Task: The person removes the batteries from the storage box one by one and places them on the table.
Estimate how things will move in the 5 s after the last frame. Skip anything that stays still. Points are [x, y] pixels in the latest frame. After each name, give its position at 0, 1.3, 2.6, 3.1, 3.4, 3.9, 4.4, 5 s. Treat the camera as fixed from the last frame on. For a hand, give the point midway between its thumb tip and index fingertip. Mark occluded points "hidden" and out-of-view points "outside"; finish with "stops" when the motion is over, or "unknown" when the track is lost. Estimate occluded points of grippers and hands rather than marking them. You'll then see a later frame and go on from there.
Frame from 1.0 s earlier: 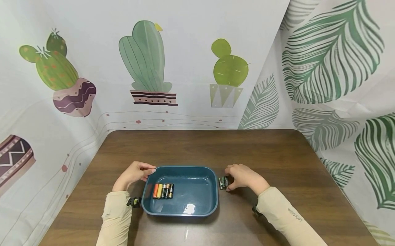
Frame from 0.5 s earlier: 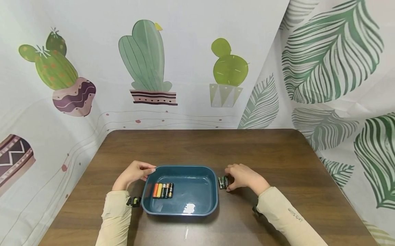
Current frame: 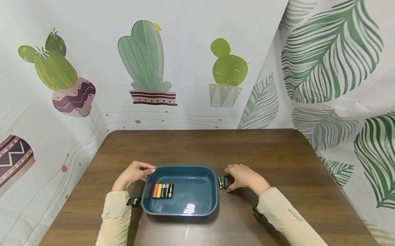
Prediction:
black and gold battery: [172, 191] [172, 191] hidden hidden hidden [171, 191] [176, 186] [185, 176]
right hand: [228, 184] [197, 166] [170, 194] [170, 195] [169, 194] [173, 194] [175, 188] [185, 178]

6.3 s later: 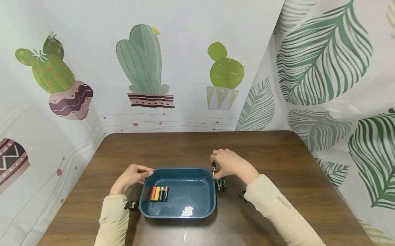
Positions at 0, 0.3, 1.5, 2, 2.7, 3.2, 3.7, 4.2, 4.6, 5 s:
black and gold battery: [214, 169] [222, 172] [227, 184] stops
right hand: [215, 173] [223, 176] [228, 185] [228, 185] [219, 170] [203, 164] [185, 165] [169, 179] [166, 190] [165, 197]

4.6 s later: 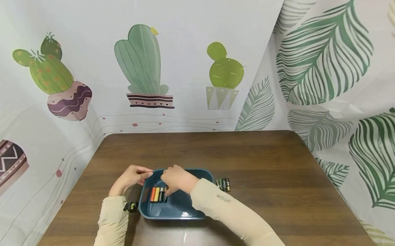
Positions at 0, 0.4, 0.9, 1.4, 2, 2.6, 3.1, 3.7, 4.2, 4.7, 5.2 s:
black and copper battery: [165, 195] [164, 196] [164, 196] [165, 195] [170, 192] [175, 188] [184, 184] [196, 178] [209, 176] [224, 176] [231, 183]
right hand: [166, 191] [165, 198] [166, 198] [166, 197] [169, 195] [174, 189] [185, 186] [198, 182] [211, 179] [226, 180] [234, 184]

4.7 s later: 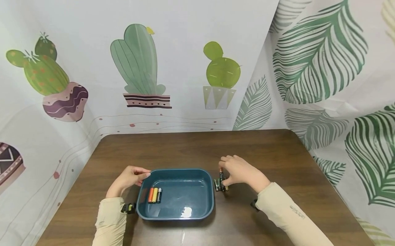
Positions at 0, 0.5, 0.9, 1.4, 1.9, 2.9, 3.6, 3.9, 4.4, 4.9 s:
black and copper battery: [222, 176] [229, 183] stops
right hand: [224, 180] [232, 184] [232, 186] [232, 186] [231, 184] [196, 163] [165, 178] [160, 186] [157, 194] [158, 199]

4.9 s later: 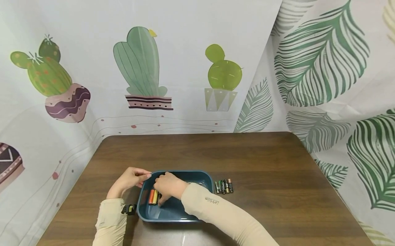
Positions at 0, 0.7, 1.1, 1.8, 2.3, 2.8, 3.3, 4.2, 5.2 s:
black and silver battery: [159, 197] [159, 198] [162, 196] [166, 192] [174, 189] [186, 184] [199, 181] [224, 177] [234, 184]
right hand: [158, 200] [159, 201] [161, 200] [164, 193] [172, 191] [186, 187] [200, 184] [225, 180] [235, 186]

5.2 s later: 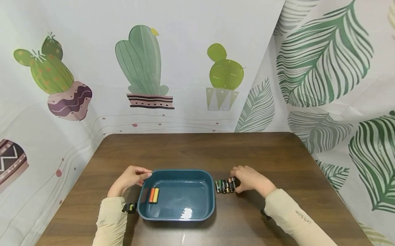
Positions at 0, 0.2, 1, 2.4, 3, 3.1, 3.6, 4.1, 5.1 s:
right hand: [236, 186] [235, 186] [237, 186] [201, 166] [175, 171] [172, 173] [161, 183] [157, 191] [155, 199]

